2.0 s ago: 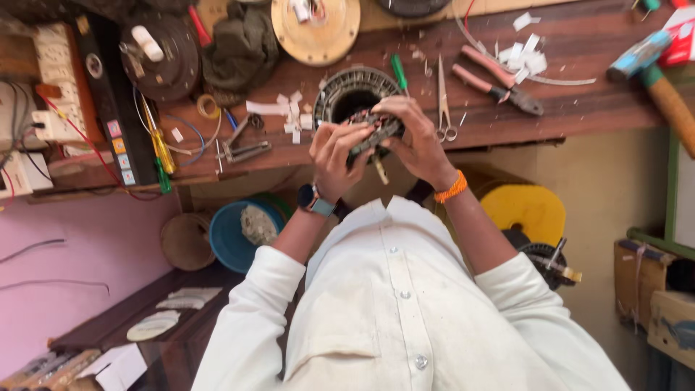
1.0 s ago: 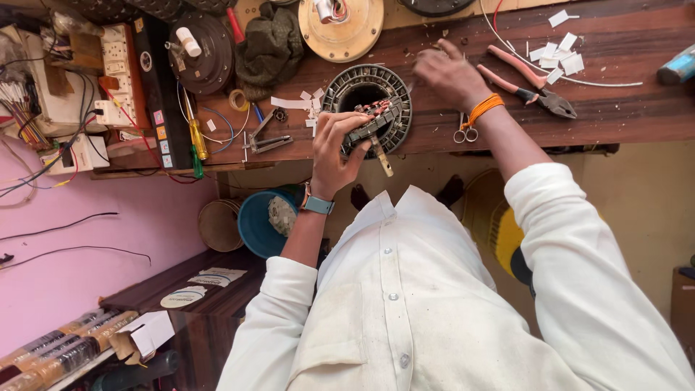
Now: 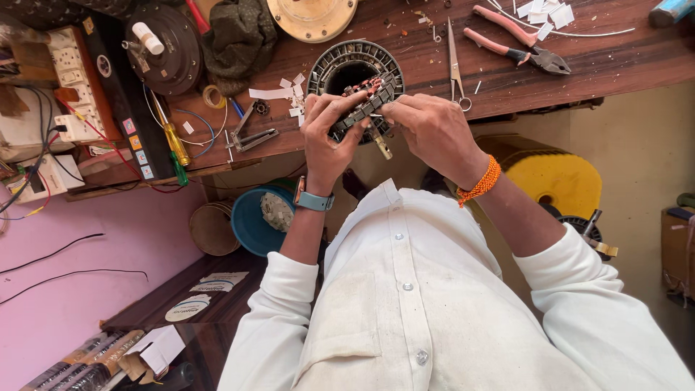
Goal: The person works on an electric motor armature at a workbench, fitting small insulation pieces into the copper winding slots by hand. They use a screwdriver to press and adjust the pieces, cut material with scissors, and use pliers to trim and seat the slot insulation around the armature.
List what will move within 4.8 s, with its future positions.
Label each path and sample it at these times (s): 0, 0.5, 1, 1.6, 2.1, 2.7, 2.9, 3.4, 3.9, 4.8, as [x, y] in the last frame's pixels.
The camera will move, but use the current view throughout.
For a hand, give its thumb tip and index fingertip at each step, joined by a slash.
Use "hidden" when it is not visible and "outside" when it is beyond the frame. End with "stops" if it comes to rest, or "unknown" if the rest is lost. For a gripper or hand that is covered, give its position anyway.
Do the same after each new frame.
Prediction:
copper-wound motor armature with shaft: [364, 109] [365, 108] [365, 99] [366, 85] [362, 91] [362, 91] [362, 90] [364, 86] [363, 88] [371, 84]
green-handled screwdriver: [382, 117] [430, 106] [481, 126] [466, 93] [460, 74] [439, 60] [429, 65] [408, 95] [426, 87] outside
left hand: [368, 119]/[363, 94] [371, 120]/[348, 93] [369, 106]/[360, 91] [358, 91]/[365, 62] [373, 103]/[370, 69] [372, 103]/[370, 68] [371, 101]/[369, 68] [368, 96]/[366, 62] [372, 98]/[364, 59] [369, 101]/[361, 76]
right hand: [398, 118]/[387, 114] [429, 108]/[423, 99] [494, 95]/[483, 91] [468, 120]/[459, 93] [469, 79]/[470, 51] [434, 63]/[444, 41] [415, 71]/[424, 53] [393, 94]/[406, 86] [408, 82]/[416, 72] [391, 66]/[380, 41]

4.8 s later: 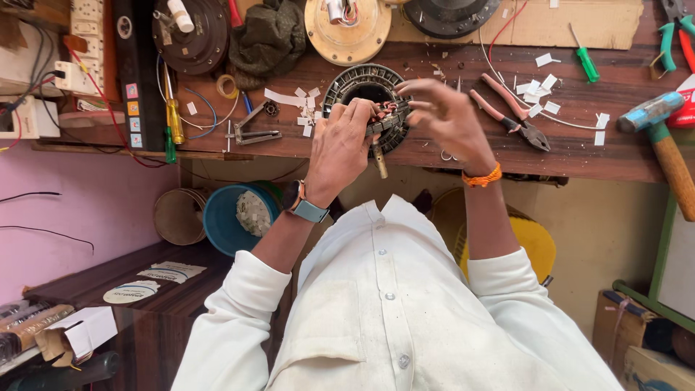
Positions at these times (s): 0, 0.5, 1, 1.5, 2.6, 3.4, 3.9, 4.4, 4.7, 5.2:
copper-wound motor armature with shaft: [383, 122] [382, 121] [368, 111] stops
steel scissors: [454, 119] [454, 119] [454, 119] [454, 119] [451, 146] [351, 176] [322, 187] [324, 181] [362, 136] [362, 124]
small white insulation paper piece: hidden hidden hidden hidden [283, 145] [335, 141] [329, 142] [324, 141] [315, 146] [350, 177]
left hand: [376, 135]/[375, 113] [374, 134]/[375, 115] [288, 108]/[288, 106] [318, 118]/[299, 113] [292, 135]/[291, 141] [325, 135]/[329, 130] [323, 135]/[326, 134] [313, 131]/[319, 133] [322, 144]/[320, 121] [340, 176]/[340, 169]
right hand: [405, 112]/[399, 88] [383, 131]/[379, 105] [451, 142]/[450, 136] [492, 162]/[486, 160] [453, 167]/[473, 140] [366, 223]/[355, 193] [357, 226]/[345, 207] [365, 225]/[362, 218] [367, 176]/[364, 146] [360, 173]/[362, 154]

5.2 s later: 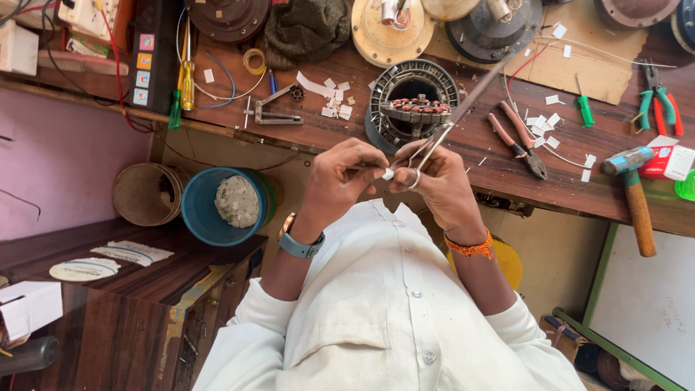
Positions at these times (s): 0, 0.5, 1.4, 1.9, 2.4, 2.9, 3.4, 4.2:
steel scissors: [453, 119] [445, 164] [380, 181] [377, 178] [393, 156] [373, 176] [377, 174] [460, 161]
small white insulation paper piece: [388, 174] [384, 179] [359, 145] [357, 145] [349, 122] [355, 133] [365, 140] [347, 131]
left hand: [380, 172]/[382, 164] [388, 180]/[388, 174] [353, 138]/[357, 134] [350, 137]/[353, 136] [340, 128]/[344, 124] [346, 134]/[349, 126] [357, 140]/[360, 135] [342, 133]/[345, 127]
right hand: [399, 171]/[398, 155] [384, 185]/[395, 177] [385, 238]/[364, 212] [385, 232]/[373, 217] [386, 220]/[379, 200] [374, 239]/[360, 208] [384, 235]/[368, 215] [443, 189]/[458, 166]

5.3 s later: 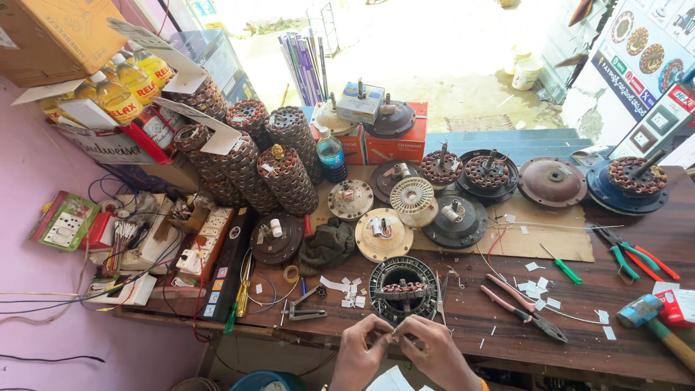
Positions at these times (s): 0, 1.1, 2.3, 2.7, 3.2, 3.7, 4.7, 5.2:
small white insulation paper piece: [392, 337] [386, 331] [389, 330] [391, 339] [391, 334] [384, 337] [434, 338] [427, 287]
left hand: [389, 336]/[388, 334] [382, 329]/[382, 331] [384, 330]/[384, 326] [388, 338]/[388, 338] [388, 332]/[383, 334] [385, 340]/[380, 335] [413, 339]/[410, 309] [415, 298]/[411, 253]
right hand: [399, 342]/[399, 334] [391, 331]/[389, 323] [392, 329]/[392, 324] [395, 342]/[395, 333] [396, 331]/[393, 327] [390, 342]/[390, 334] [441, 341]/[437, 334] [433, 288]/[436, 282]

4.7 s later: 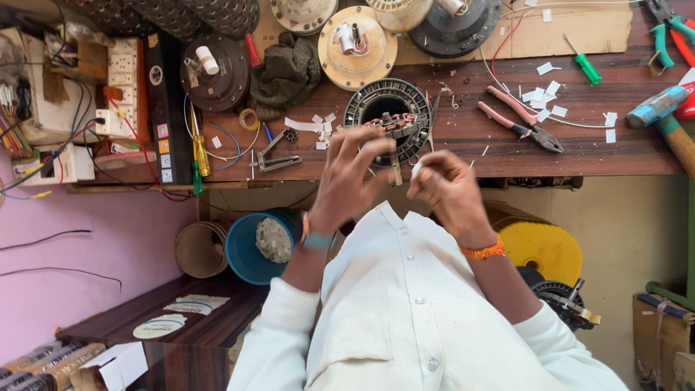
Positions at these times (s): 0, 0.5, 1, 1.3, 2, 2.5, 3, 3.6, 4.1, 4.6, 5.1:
copper-wound motor armature with shaft: [393, 128] [390, 113] [389, 116] [391, 112] [392, 113] [394, 106] [397, 109] [395, 149] stops
small white insulation paper piece: [417, 169] [410, 112] [404, 120] [400, 115] [405, 117] hidden hidden hidden hidden hidden hidden
left hand: [393, 177]/[389, 145] [394, 127]/[389, 69] [393, 124]/[396, 103] [394, 121]/[389, 106] [401, 126]/[401, 108] [405, 121]/[406, 103] [407, 123]/[408, 107] [412, 166]/[397, 128] [414, 153]/[395, 136] [410, 153]/[393, 140] [411, 160]/[393, 143]
right hand: [425, 173]/[421, 165] [417, 112]/[422, 104] [412, 121]/[412, 115] [410, 116]/[409, 108] [415, 124]/[407, 116] [413, 116]/[409, 110] [421, 118]/[407, 109] [416, 160]/[417, 125] [410, 154]/[412, 125] [406, 150]/[411, 129] [411, 158]/[413, 127]

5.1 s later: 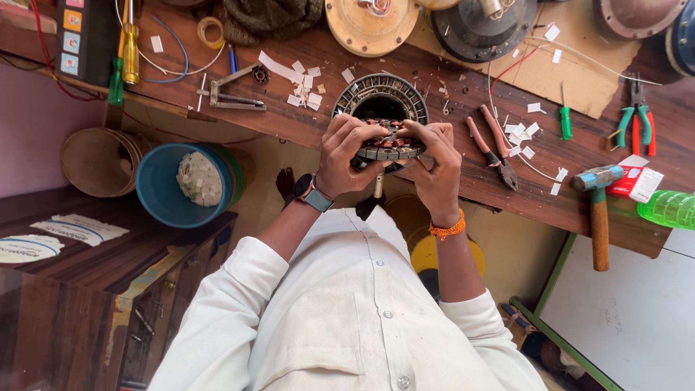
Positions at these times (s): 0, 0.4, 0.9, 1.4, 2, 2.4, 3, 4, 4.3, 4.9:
copper-wound motor armature with shaft: [389, 147] [387, 150] [388, 149] [387, 149] [381, 151] [383, 148] [376, 148] [371, 140] stops
green-handled screwdriver: [565, 113] [565, 113] [565, 113] [565, 113] [565, 113] [565, 113] [565, 113] [387, 184] [382, 169] [382, 160]
left hand: [391, 157]/[380, 134] [389, 162]/[382, 143] [388, 161]/[381, 144] [382, 163]/[386, 143] [375, 163]/[376, 146] [372, 162]/[380, 134] [367, 161]/[374, 135] [369, 155]/[365, 136] stops
right hand: [392, 155]/[406, 123] [392, 158]/[401, 139] [392, 153]/[400, 140] [392, 155]/[401, 134] [386, 156]/[391, 142] [430, 142]/[437, 128] [599, 119]/[598, 116] [380, 183]/[385, 160] [380, 174]/[387, 152] [389, 180]/[394, 153]

